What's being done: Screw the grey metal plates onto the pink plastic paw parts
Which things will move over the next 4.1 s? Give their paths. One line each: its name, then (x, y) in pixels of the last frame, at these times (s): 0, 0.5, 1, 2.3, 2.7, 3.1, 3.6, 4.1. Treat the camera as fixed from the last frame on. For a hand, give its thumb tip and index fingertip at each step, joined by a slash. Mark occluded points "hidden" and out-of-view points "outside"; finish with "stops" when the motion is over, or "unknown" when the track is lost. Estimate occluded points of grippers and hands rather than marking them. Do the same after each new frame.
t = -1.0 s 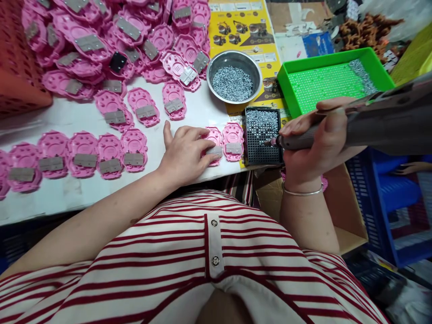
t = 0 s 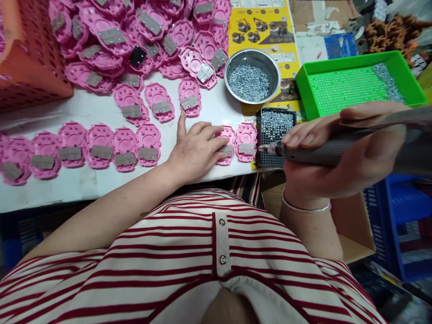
grey electric screwdriver: (351, 146) (338, 130) (332, 122) (330, 103) (373, 126) (411, 147) (405, 136) (345, 153)
left hand: (224, 149)/(229, 145) (222, 151)/(228, 148) (228, 152)/(230, 148) (227, 152)/(232, 150) (227, 152)/(230, 152) (225, 152)/(228, 152) (225, 153)/(228, 151) (226, 162)/(227, 147)
right hand: (370, 132)/(350, 117) (296, 123)/(286, 103) (285, 124)/(278, 106) (270, 106)/(257, 104) unknown

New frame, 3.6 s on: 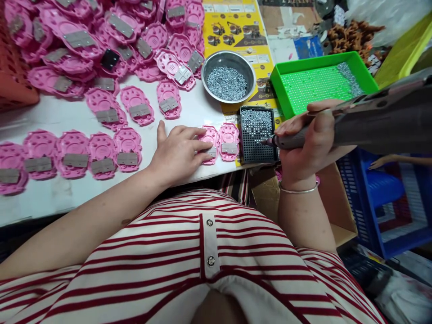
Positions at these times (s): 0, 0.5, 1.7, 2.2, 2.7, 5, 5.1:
grey electric screwdriver: (354, 121) (299, 138) (279, 102) (328, 116) (374, 129) hidden (306, 120)
left hand: (210, 151)/(212, 149) (211, 160)/(212, 145) (210, 158)/(212, 146) (211, 157)/(210, 148) (211, 158)/(208, 150) (215, 154)/(211, 144) (215, 156)/(210, 145)
right hand: (320, 111)/(308, 105) (287, 135)/(276, 113) (213, 125)/(218, 138) unknown

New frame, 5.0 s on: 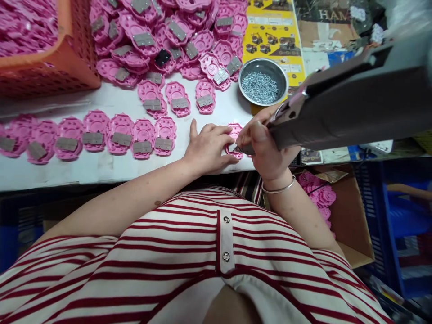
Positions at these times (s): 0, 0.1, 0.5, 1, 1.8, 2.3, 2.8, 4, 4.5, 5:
grey electric screwdriver: hidden (355, 127) (413, 144) (408, 139) (406, 170) (400, 173) (376, 154) (314, 111) (311, 117) (310, 121)
left hand: (238, 154)/(235, 145) (237, 157)/(234, 146) (236, 159)/(232, 148) (236, 159)/(232, 146) (276, 158)/(282, 159) (276, 158)/(280, 156) (259, 156)/(259, 141) (239, 154)/(239, 142) (241, 153)/(235, 151) (242, 153)/(233, 150)

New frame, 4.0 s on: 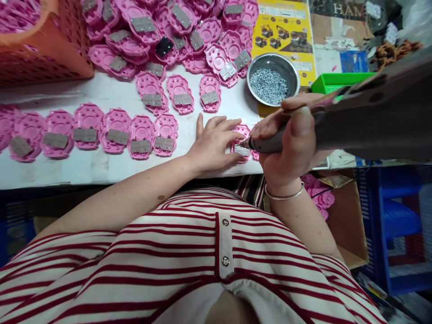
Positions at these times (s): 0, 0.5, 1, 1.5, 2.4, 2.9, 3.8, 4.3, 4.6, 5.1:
grey electric screwdriver: (344, 120) (344, 129) (344, 134) (345, 138) (342, 122) (361, 140) (398, 174) (391, 179) (373, 171) (357, 170)
pink paw part with metal plate: (256, 149) (256, 149) (256, 149) (256, 149) (256, 149) (256, 149) (259, 142) (239, 76) outside outside
pink paw part with metal plate: (241, 142) (241, 143) (242, 143) (241, 143) (240, 143) (240, 143) (235, 137) (221, 69) (201, 48) outside
left hand: (243, 156)/(244, 143) (245, 155)/(240, 152) (246, 155)/(237, 152) (245, 154)/(236, 153) (245, 160)/(242, 144) (242, 157)/(241, 145) (257, 159)/(258, 144) (245, 99)/(236, 82) (201, 5)/outside (202, 112)/(196, 87)
right hand: (297, 114)/(283, 99) (329, 107)/(306, 107) (347, 101)/(311, 108) (323, 128)/(299, 119) (296, 111)/(281, 103) unknown

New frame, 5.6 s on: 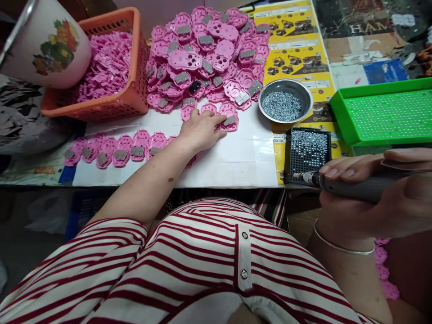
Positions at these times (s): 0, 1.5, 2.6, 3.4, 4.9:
grey electric screwdriver: (371, 184) (393, 192) outside (431, 184) (428, 202)
pink paw part with metal plate: (229, 117) (247, 154) (263, 162) (261, 162) (267, 169)
pink paw part with metal plate: (209, 114) hidden (231, 147) stops
pink paw part with metal plate: (189, 113) (213, 141) (215, 147) stops
left hand: (225, 130)/(226, 117) (245, 162)/(247, 159) (260, 172)/(258, 167) (252, 165)/(257, 164) (265, 179)/(264, 170)
right hand: (408, 165)/(382, 157) outside/(402, 160) (390, 175)/(382, 153) (393, 170)/(379, 150) outside/(401, 172)

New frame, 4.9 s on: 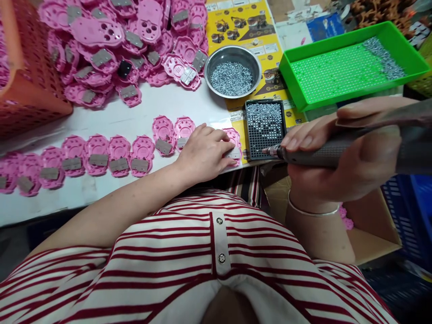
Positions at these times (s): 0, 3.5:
grey electric screwdriver: (354, 146) (340, 110)
right hand: (364, 126)/(332, 120) (292, 105)/(276, 96)

